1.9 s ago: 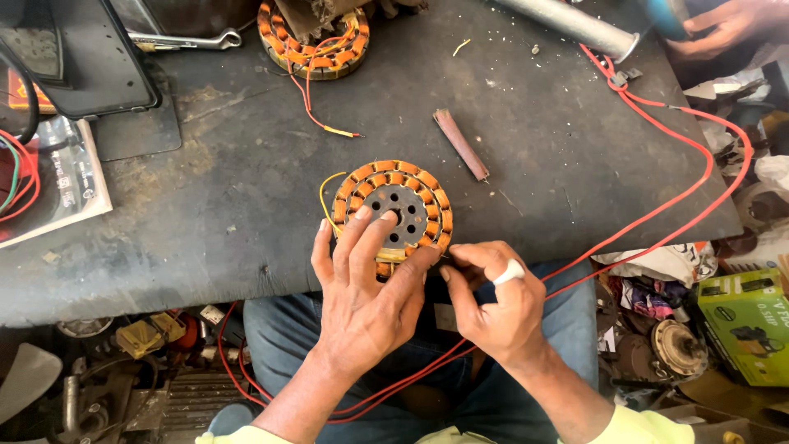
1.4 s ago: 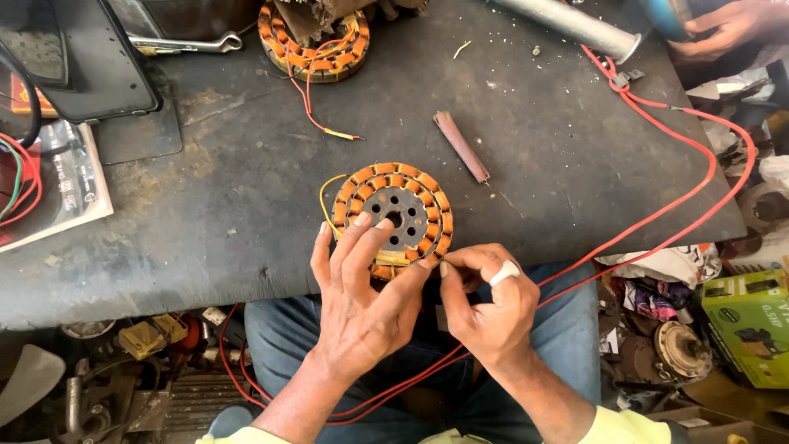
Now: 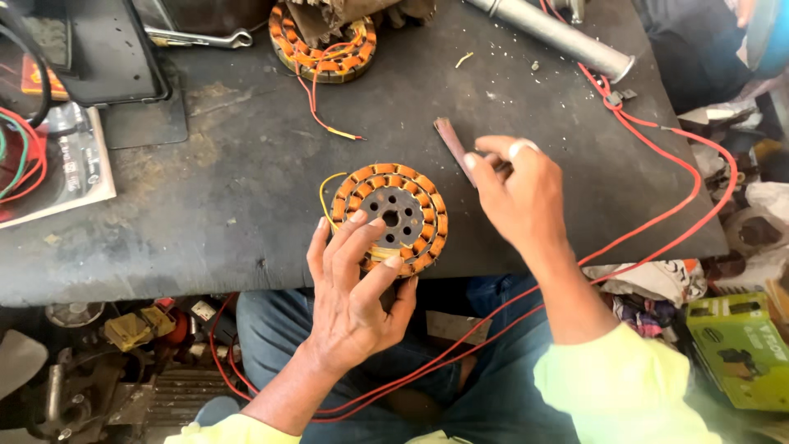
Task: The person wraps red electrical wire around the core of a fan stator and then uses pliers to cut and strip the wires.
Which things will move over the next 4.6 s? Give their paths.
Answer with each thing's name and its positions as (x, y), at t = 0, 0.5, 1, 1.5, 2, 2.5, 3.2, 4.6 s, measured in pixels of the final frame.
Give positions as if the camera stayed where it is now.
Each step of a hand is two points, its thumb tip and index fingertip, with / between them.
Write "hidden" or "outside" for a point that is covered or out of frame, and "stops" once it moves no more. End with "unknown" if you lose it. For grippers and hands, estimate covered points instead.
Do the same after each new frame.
folded reddish-brown sandpaper: (456, 150) (520, 218) (513, 254) (493, 284) (444, 272) (445, 270) (443, 272) (445, 316)
left hand: (408, 277)/(392, 258) (413, 277)/(387, 262) (412, 278)/(392, 260) (412, 279)/(391, 264) (406, 279)/(389, 265) (407, 282)/(387, 264) (407, 278)/(388, 262) (413, 302)/(419, 298)
right hand: (475, 157)/(483, 142) (510, 238)/(512, 223) (508, 274)/(559, 225) (501, 286)/(505, 270) (451, 259)/(454, 242) (444, 258)/(456, 227) (444, 261)/(450, 239) (447, 299)/(446, 286)

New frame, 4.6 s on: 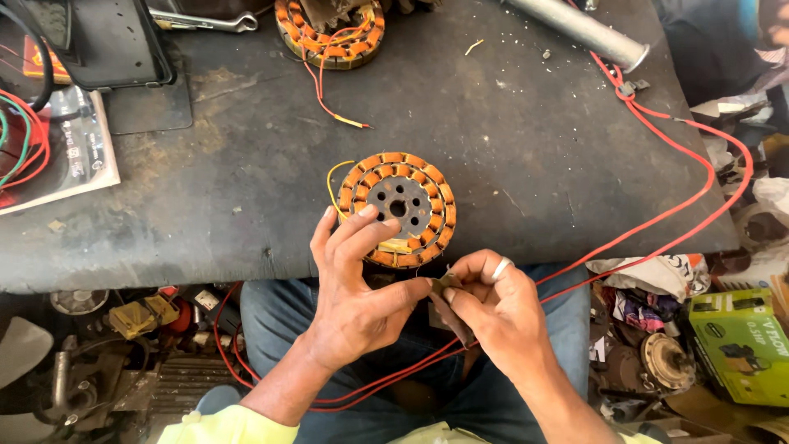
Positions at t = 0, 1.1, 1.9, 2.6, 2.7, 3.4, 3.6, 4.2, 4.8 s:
folded reddish-brown sandpaper: (450, 308) (467, 290) (476, 296) (460, 293) (469, 294) (457, 293) (466, 292) (454, 293) (502, 137)
left hand: (419, 294)/(425, 289) (409, 280)/(412, 262) stops
right hand: (452, 292)/(451, 279) (452, 252)/(454, 239) (464, 264)/(470, 236) (452, 253)/(476, 216) (458, 253)/(476, 215) (450, 256)/(473, 219) (466, 254)/(488, 213) (449, 253)/(467, 220) (561, 143)/(579, 121)

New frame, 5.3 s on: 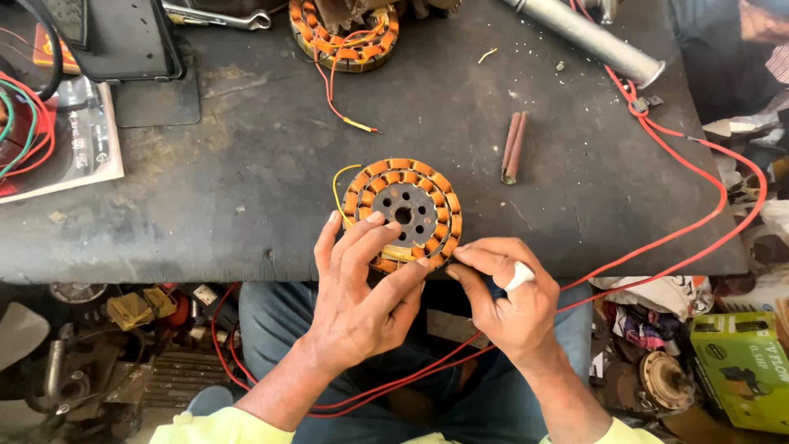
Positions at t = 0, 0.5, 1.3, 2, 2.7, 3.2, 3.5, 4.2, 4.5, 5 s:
left hand: (414, 283)/(422, 265) (416, 283)/(437, 261) (418, 278)/(439, 256) (420, 272)/(432, 252) (414, 277)/(436, 255) (413, 277)/(437, 254) (412, 276)/(434, 254) stops
right hand: (453, 265)/(465, 252) (448, 261)/(460, 245) (454, 255)/(463, 244) (450, 260)/(463, 255) (451, 264)/(461, 257) (445, 266)/(453, 263) (449, 269)/(457, 259) (444, 263)/(450, 264) (449, 261)/(444, 270) (449, 260)/(456, 250)

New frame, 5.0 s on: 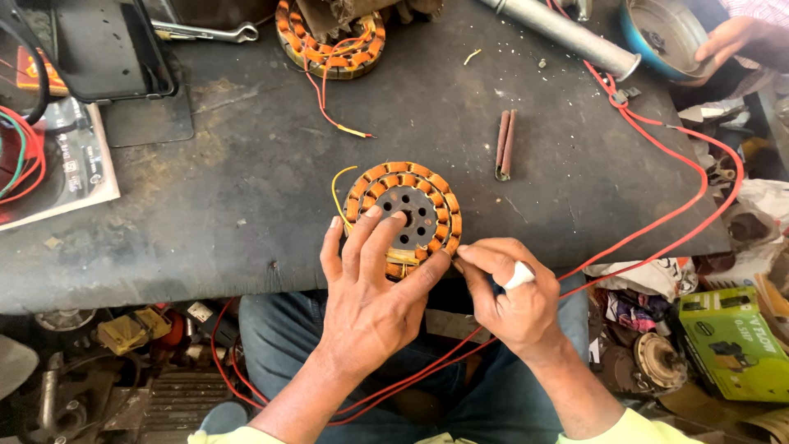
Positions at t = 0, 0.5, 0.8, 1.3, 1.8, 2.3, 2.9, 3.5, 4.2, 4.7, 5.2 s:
right hand: (461, 258)/(468, 247) (459, 262)/(465, 250) (452, 263)/(462, 252) (457, 260)/(465, 249) (457, 261)/(460, 257) (454, 264)/(460, 260) (455, 257)/(453, 263) (459, 270)/(467, 257) stops

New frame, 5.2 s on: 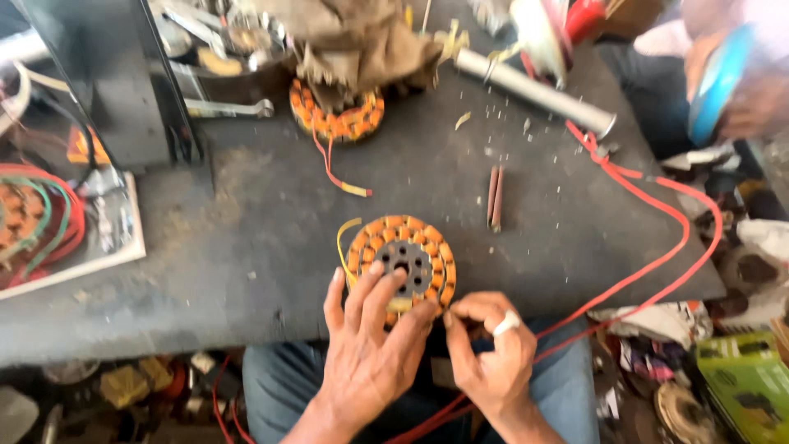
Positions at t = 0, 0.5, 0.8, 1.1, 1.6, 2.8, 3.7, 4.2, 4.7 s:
fan stator with orange coils and yellow lead: (401, 270) (393, 264) (393, 260) (396, 249) (382, 265) (382, 265) (413, 266) stops
crumpled brown cloth: (351, 47) (351, 47) (351, 47) (351, 47) (347, 28) hidden (369, 53) stops
left hand: (424, 326)/(430, 302) (432, 325)/(442, 305) (439, 340)/(423, 316) (413, 293)/(379, 278) (330, 41)/outside (449, 120)/(444, 88) (450, 296)/(487, 243) stops
right hand: (452, 313)/(459, 308) (522, 295)/(532, 273) (587, 225)/(579, 202) (527, 235)/(531, 221) (529, 252)/(532, 245) (558, 219)/(561, 207) (476, 317)/(483, 306) stops

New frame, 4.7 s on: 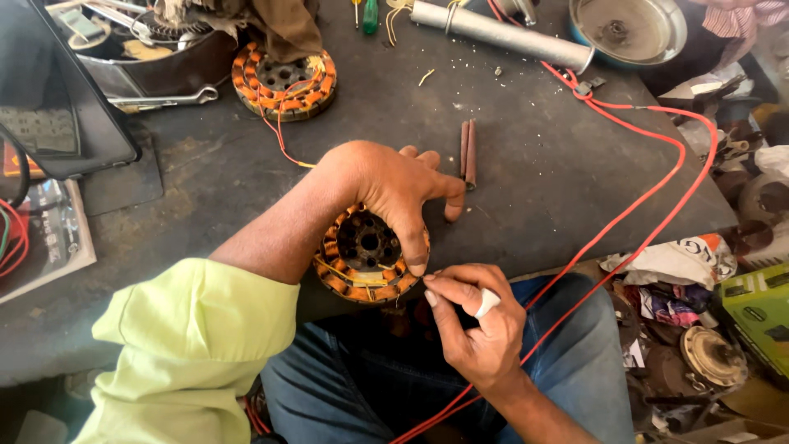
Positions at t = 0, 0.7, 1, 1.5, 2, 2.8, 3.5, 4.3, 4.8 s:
fan stator with orange coils and yellow lead: (371, 247) (373, 246) (373, 246) (375, 246) (378, 247) (366, 234) (366, 236) (374, 253) (356, 238)
left hand: (406, 273)/(451, 216) (401, 273)/(456, 210) (397, 274)/(461, 209) (394, 272)/(460, 207) (395, 274)/(460, 209) (394, 251)/(453, 186) (395, 243)/(452, 185) (398, 270)/(463, 200) (389, 262)/(452, 195)
right hand: (432, 289)/(432, 280) (428, 295)/(428, 272) (426, 293)/(425, 272) (420, 279)/(423, 274) (420, 280)/(423, 275) outside outside outside (537, 188)/(556, 148)

